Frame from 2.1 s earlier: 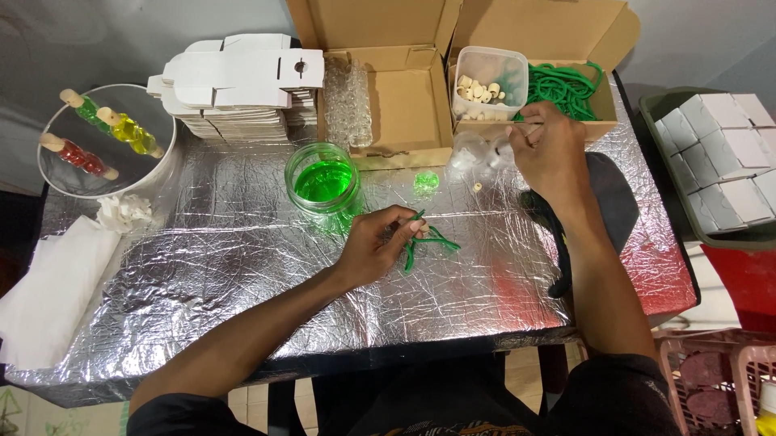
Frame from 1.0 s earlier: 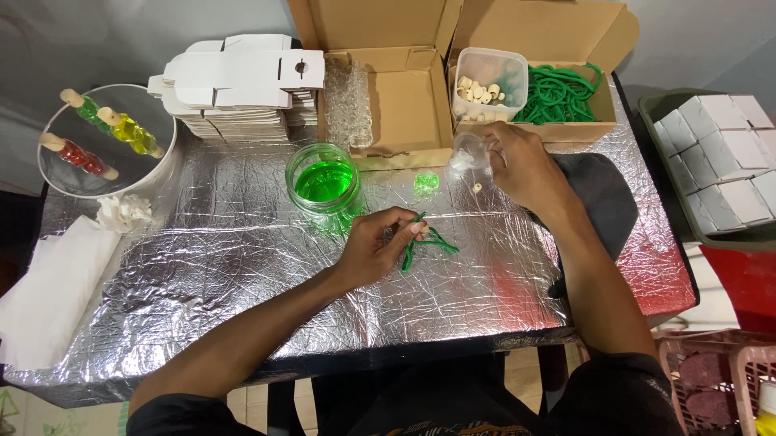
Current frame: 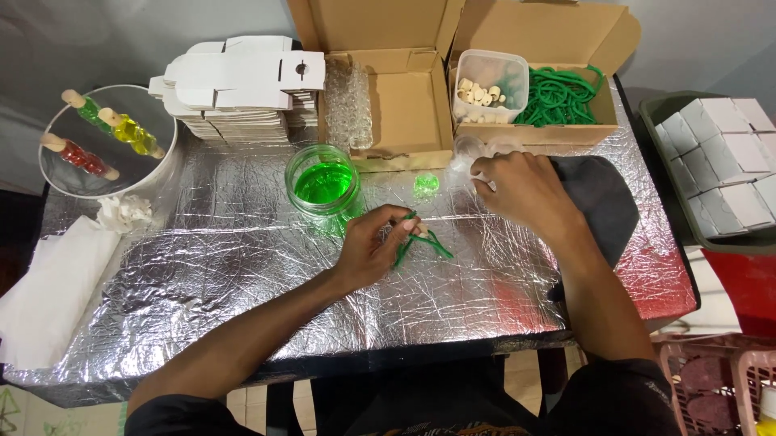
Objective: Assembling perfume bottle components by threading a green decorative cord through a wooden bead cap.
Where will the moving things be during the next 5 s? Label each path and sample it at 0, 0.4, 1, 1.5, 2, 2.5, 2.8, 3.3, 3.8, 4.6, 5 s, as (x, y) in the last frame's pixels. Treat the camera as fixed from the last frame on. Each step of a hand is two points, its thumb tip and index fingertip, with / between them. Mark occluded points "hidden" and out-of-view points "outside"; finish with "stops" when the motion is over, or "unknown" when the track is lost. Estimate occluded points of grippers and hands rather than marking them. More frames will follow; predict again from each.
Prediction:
green cord: (422, 239) (419, 249) (426, 253) (425, 254) (426, 254) (426, 253) (427, 253) (427, 252) (429, 251) (423, 247) (419, 234)
small wooden bead: (466, 195) (457, 200) (443, 208) (428, 219) (426, 221) (428, 221) (427, 223) (425, 218) (419, 226) (420, 228) (412, 227)
left hand: (414, 219)/(421, 222) (404, 214)/(416, 223) (418, 229)/(424, 233) (419, 229)/(426, 235) (420, 230)/(424, 239) (419, 227)/(425, 235) (419, 229)/(428, 234) (421, 233)/(422, 216) (422, 237)/(412, 220) (427, 236)/(423, 223) (422, 237)/(416, 226)
right hand: (482, 185)/(478, 178) (478, 199)/(480, 193) (457, 213)/(445, 208) (432, 220)/(416, 214) (431, 224)/(419, 218) (433, 225)/(423, 219) (433, 228)/(421, 221) (430, 223)/(418, 215) (424, 228)/(411, 223) (429, 227)/(427, 231) (441, 202)/(438, 207)

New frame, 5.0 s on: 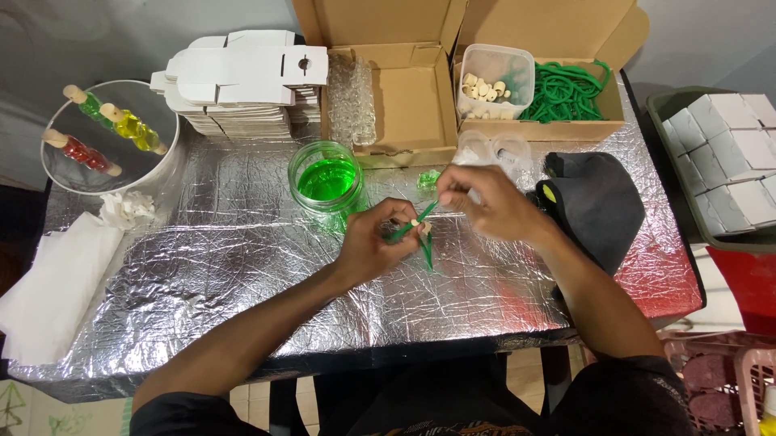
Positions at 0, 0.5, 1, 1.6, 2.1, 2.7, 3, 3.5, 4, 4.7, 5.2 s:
green cord: (422, 230) (424, 230) (417, 237) (416, 236) (415, 240) (417, 242) (413, 238) (412, 236) (428, 224) (431, 196) (411, 217)
wooden bottle cap: hidden hidden hidden hidden hidden hidden hidden hidden hidden (404, 228) (396, 242)
small wooden bead: (415, 223) (419, 228) (423, 233) (423, 234) (424, 237) (426, 240) (422, 238) (421, 236) (423, 226) (453, 175) (418, 211)
left hand: (425, 233)/(419, 222) (426, 236)/(425, 225) (430, 242)/(428, 229) (434, 245)/(429, 230) (427, 245)/(428, 235) (431, 248)/(430, 236) (430, 248)/(429, 233) (423, 248)/(425, 232) (425, 236)/(418, 212) (421, 233)/(421, 211) (432, 238)/(427, 208)
right hand: (444, 198)/(441, 203) (438, 208)/(431, 192) (428, 239)/(424, 230) (431, 235)/(430, 235) (428, 240)/(428, 237) (429, 245)/(427, 241) (429, 240)/(428, 237) (429, 235)/(429, 234) (430, 224)/(424, 222) (462, 173)/(453, 164) (426, 207)/(417, 203)

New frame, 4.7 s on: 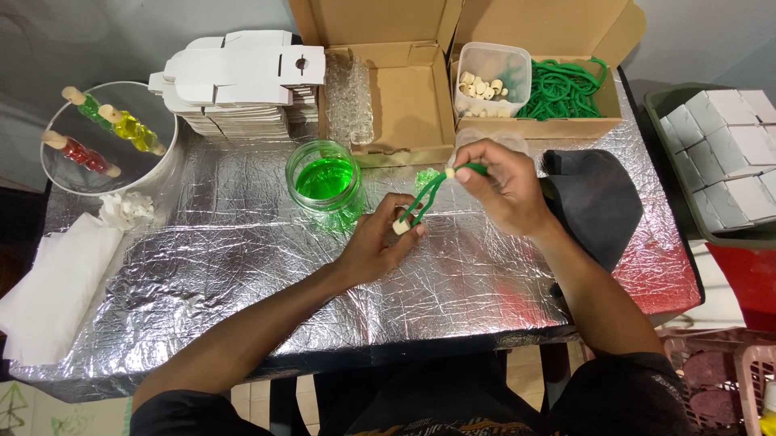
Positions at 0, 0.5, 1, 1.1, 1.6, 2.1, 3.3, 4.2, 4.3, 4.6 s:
green cord: (428, 194) (408, 214) (421, 200) (435, 189) (425, 203) (416, 246) (436, 207) (424, 228) stops
wooden bottle cap: (401, 225) (394, 240) (399, 236) (399, 235) (403, 230) (406, 225) (398, 200) (401, 207) stops
small wooden bead: (450, 172) (415, 208) hidden hidden hidden (414, 220) (413, 202) stops
left hand: (419, 230)/(419, 208) (429, 235)/(424, 206) (411, 213)/(425, 221) (410, 218)/(424, 221) (413, 219)/(428, 225) (393, 210)/(403, 198) (402, 210)/(413, 203) (402, 212)/(404, 208) (403, 212)/(406, 207) (405, 212)/(415, 204)
right hand: (459, 170)/(450, 162) (423, 204)/(414, 201) (432, 200)/(420, 189) (459, 167)/(454, 163) (439, 205)/(425, 179) (407, 232)/(398, 217) (418, 213)/(410, 200) (419, 207)/(405, 198) (418, 206)/(404, 199) (418, 207)/(410, 198)

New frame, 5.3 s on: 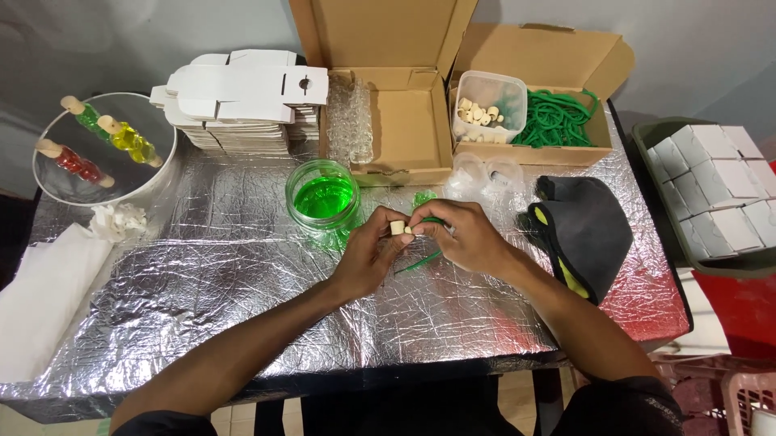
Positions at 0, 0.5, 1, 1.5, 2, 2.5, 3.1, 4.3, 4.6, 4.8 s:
green cord: (424, 258) (424, 256) (421, 256) (429, 272) (428, 272) (426, 280) (467, 260) (488, 273) (490, 279) (441, 229)
wooden bottle cap: (396, 226) (399, 229) (396, 229) (400, 235) (402, 236) (403, 238) (455, 191) (434, 198) (427, 212) (424, 217)
small wooden bead: (407, 229) (408, 232) (406, 229) hidden hidden hidden hidden hidden hidden (435, 221)
small glass bottle of green perfume: (424, 199) (424, 199) (424, 199) (424, 199) (424, 199) (424, 199) (424, 199) (423, 210) (408, 221) (403, 228)
left hand: (406, 235)/(407, 229) (405, 234)/(414, 238) (403, 233)/(411, 238) (407, 239)/(414, 246) (408, 240)/(418, 247) (415, 244)/(419, 246) (419, 265)/(403, 274) (417, 252)/(410, 231) (412, 238)/(406, 211) (406, 237)/(415, 229)
right hand: (414, 226)/(411, 225) (418, 224)/(410, 226) (414, 231)/(403, 220) (421, 234)/(422, 239) (422, 235)/(421, 244) (413, 249)/(404, 236) (453, 195)/(443, 185) (429, 206)/(422, 196) (420, 217)/(410, 206) (417, 223)/(406, 210)

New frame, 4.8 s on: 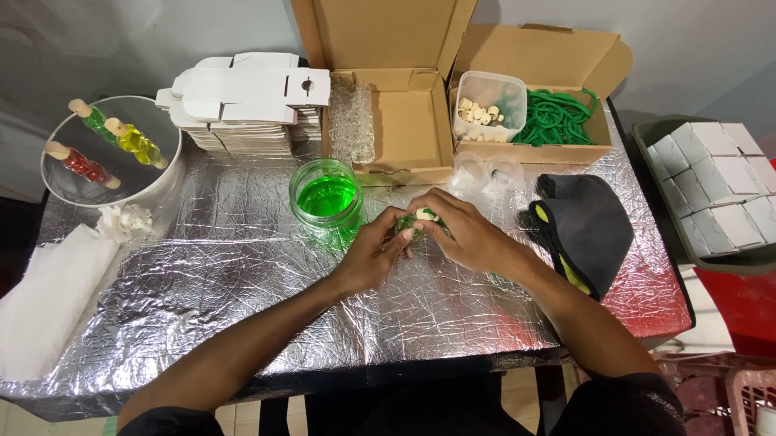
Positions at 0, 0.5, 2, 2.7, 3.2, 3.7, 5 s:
green cord: (443, 226) (450, 213) (445, 227) (447, 227) (472, 262) (451, 231) (457, 233)
left hand: (408, 235)/(417, 227) (406, 231)/(414, 228) (421, 244)/(424, 227) (419, 245)/(424, 215) (406, 226)/(423, 213) (426, 259)/(420, 213) (412, 234)/(417, 215)
right hand: (419, 221)/(408, 208) (426, 218)/(421, 198) (423, 231)/(437, 226) (424, 226)/(436, 223) stops

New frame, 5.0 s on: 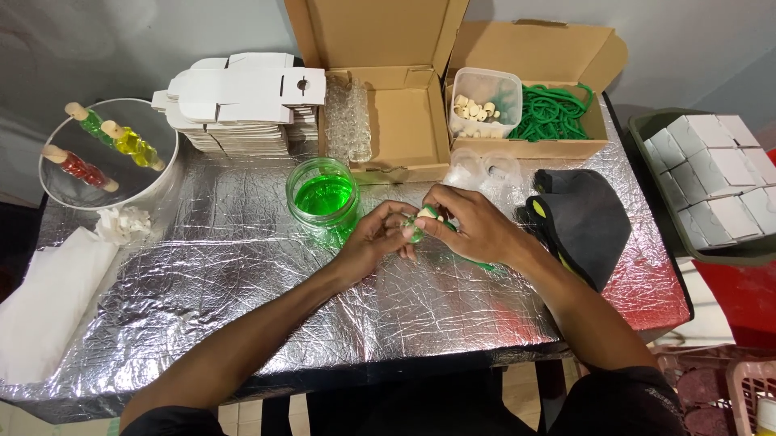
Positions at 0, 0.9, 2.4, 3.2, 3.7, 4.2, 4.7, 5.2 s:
green cord: (453, 229) (450, 224) (435, 219) (439, 227) (435, 222) (436, 226) stops
left hand: (409, 230)/(414, 212) (401, 218)/(422, 213) (412, 238)/(418, 218) (417, 244)/(419, 229) (410, 226)/(420, 229) (405, 218)/(420, 232) (405, 219)/(418, 236) (404, 218)/(424, 222)

